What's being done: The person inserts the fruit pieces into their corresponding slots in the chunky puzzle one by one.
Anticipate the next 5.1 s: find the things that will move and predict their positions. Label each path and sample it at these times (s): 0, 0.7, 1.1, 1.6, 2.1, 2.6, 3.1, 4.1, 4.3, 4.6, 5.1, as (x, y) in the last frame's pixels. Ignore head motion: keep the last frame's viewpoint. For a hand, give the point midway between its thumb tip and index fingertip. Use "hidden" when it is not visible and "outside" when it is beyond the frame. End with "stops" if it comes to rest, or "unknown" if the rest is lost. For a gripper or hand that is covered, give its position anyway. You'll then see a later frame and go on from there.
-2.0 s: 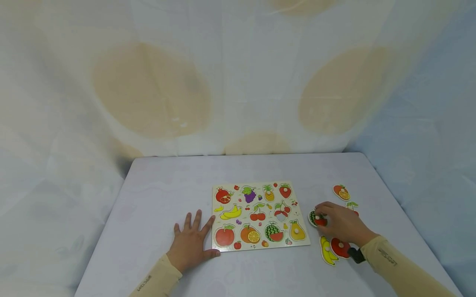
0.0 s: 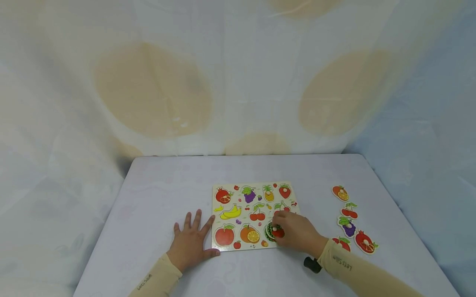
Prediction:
right hand: (275, 235) (273, 237) (272, 237) (272, 237) (272, 237) (272, 237) (277, 232) (335, 210) (343, 210) (347, 212) (346, 214)

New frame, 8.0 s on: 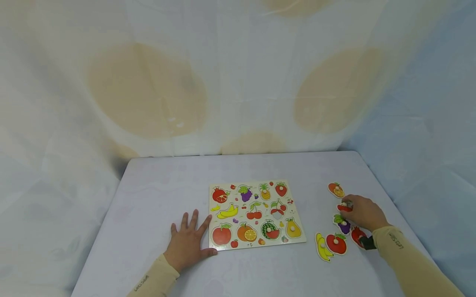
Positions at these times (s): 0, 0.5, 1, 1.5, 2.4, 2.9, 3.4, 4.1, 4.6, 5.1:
cherry puzzle piece: (345, 206) (345, 207) (345, 207) (344, 206) (315, 198) (278, 203) (260, 209) (255, 213) (255, 213) hidden
right hand: (342, 210) (342, 210) (341, 210) (341, 209) (311, 199) (275, 206) (256, 212) (252, 216) (251, 216) unknown

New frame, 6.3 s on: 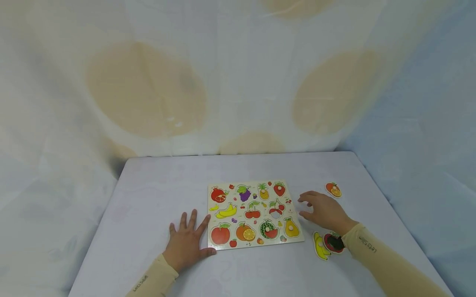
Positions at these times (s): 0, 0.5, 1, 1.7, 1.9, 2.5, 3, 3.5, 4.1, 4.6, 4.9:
purple grape puzzle piece: hidden (337, 220) (339, 221) (339, 221) (339, 221) (339, 220) (338, 219) (338, 218) (337, 216) (330, 210) (322, 206)
right hand: (301, 209) (331, 218) (336, 224) (336, 224) (336, 224) (336, 224) (336, 222) (335, 222) (335, 220) (327, 213) (319, 207)

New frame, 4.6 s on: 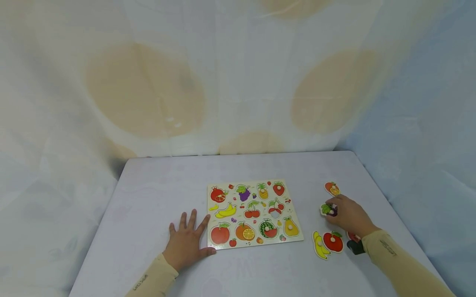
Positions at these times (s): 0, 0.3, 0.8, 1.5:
purple grape puzzle piece: (329, 210) (321, 205) (299, 197) hidden
right hand: (327, 212) (318, 207) (297, 198) unknown

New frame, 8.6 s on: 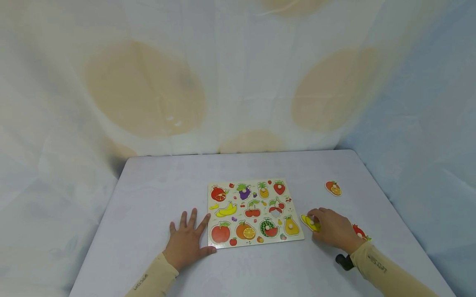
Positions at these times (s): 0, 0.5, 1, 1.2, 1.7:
banana puzzle piece: (310, 223) (309, 220) (307, 215) (302, 211) (278, 203)
right hand: (312, 227) (311, 224) (307, 217) (302, 213) (276, 206)

